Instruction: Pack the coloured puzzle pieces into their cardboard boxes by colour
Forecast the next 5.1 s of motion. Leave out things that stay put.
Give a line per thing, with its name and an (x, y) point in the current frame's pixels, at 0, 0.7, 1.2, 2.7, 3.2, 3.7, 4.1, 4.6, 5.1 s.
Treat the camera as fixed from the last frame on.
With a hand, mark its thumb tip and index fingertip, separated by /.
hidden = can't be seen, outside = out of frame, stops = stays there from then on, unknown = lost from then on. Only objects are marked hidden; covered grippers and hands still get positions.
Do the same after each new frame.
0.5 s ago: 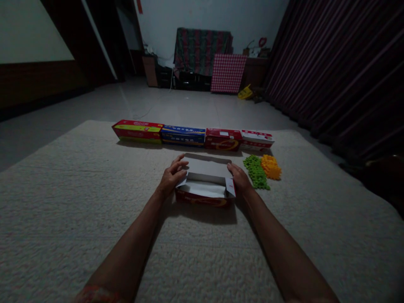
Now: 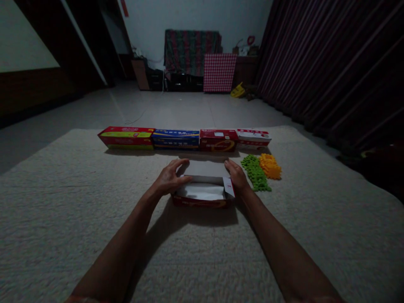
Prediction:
green triangular puzzle piece: (263, 187) (263, 187) (263, 187) (263, 187) (257, 187) (257, 187) (255, 188) (249, 194) (249, 194)
left hand: (192, 178)/(189, 162) (186, 179)/(192, 172) (184, 177)/(190, 173) (180, 178)/(185, 175) stops
right hand: (223, 160)/(221, 164) (222, 168)/(219, 162) (223, 189)/(209, 179) (262, 173)/(253, 169) (265, 188)/(256, 178) (264, 187)/(258, 184) (261, 186)/(255, 184) (262, 184)/(253, 177) (266, 184)/(260, 177)

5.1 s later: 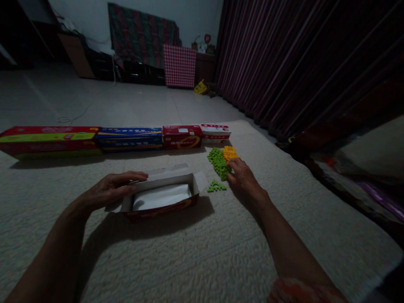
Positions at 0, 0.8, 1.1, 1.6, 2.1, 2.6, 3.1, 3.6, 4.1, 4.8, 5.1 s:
green window puzzle piece: (225, 174) (230, 183) (218, 179) (186, 171) (151, 198) (146, 201) (143, 203) (147, 202) stops
green window puzzle piece: hidden hidden hidden hidden hidden hidden hidden hidden (223, 172) (224, 178) (226, 181)
left hand: (139, 188)/(146, 181) (140, 188)/(146, 181) (137, 184)/(145, 180) (131, 197)/(145, 178) (131, 201)/(147, 179) (130, 201)/(147, 180) (130, 201)/(147, 180) (132, 198)/(148, 179) stops
right hand: (230, 174)/(224, 168) (234, 187)/(232, 180) unknown

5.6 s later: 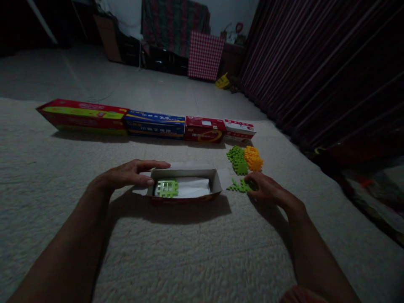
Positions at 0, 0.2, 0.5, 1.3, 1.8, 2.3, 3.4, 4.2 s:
green window puzzle piece: (250, 178) (253, 176) (206, 173) (198, 186) stops
solid green square puzzle piece: (241, 167) (241, 167) (241, 167) (241, 167) (241, 167) hidden (242, 172) (246, 177)

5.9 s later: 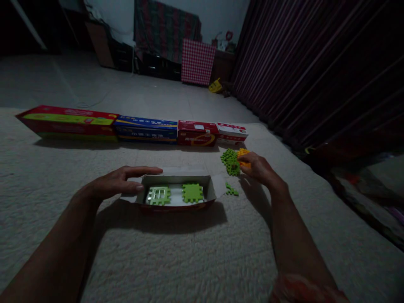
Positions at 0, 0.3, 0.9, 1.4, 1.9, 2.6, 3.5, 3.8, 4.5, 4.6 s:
green arch puzzle piece: (234, 168) (233, 166) (232, 162) (159, 190) (157, 193) (160, 194) stops
green arch puzzle piece: hidden hidden hidden hidden hidden (231, 162) (225, 163) (191, 190) stops
left hand: (146, 188)/(161, 172) (147, 188)/(160, 172) (144, 191)/(160, 173) (138, 194)/(158, 174) (138, 194)/(158, 173) (142, 193)/(162, 173) stops
right hand: (241, 165)/(236, 161) (236, 165)/(233, 161) (239, 160)/(237, 160) (165, 179)/(164, 181) (159, 182)/(158, 180) (238, 161)/(234, 157) (228, 157)/(225, 156) (194, 182)/(192, 183) (223, 161)/(219, 162) (242, 153)/(237, 153)

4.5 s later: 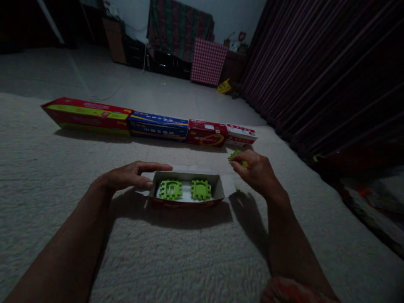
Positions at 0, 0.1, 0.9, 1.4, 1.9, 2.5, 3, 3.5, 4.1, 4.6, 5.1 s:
green open-frame puzzle piece: hidden (239, 165) (239, 164) (208, 168) (170, 186) (172, 190) stops
right hand: (234, 162)/(229, 162) (252, 155)/(247, 155) (242, 162)/(238, 159) (211, 162)/(209, 159) (175, 177)/(175, 180) (248, 146)/(243, 147) (239, 162)/(237, 151) unknown

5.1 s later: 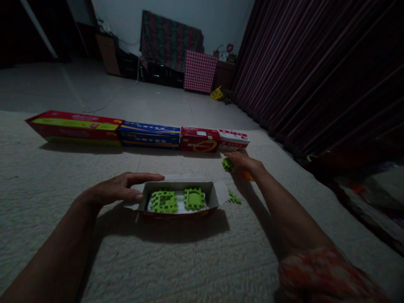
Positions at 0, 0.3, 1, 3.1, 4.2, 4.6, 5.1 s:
green window puzzle piece: (228, 164) (229, 163) (229, 163) (195, 198) stops
green window puzzle piece: hidden hidden hidden (230, 163) (166, 197) stops
right hand: (234, 170)/(222, 156) (235, 169)/(224, 155) (227, 169)/(221, 155) (230, 169)/(229, 166) (167, 204)/(168, 192) (203, 168)/(202, 168) unknown

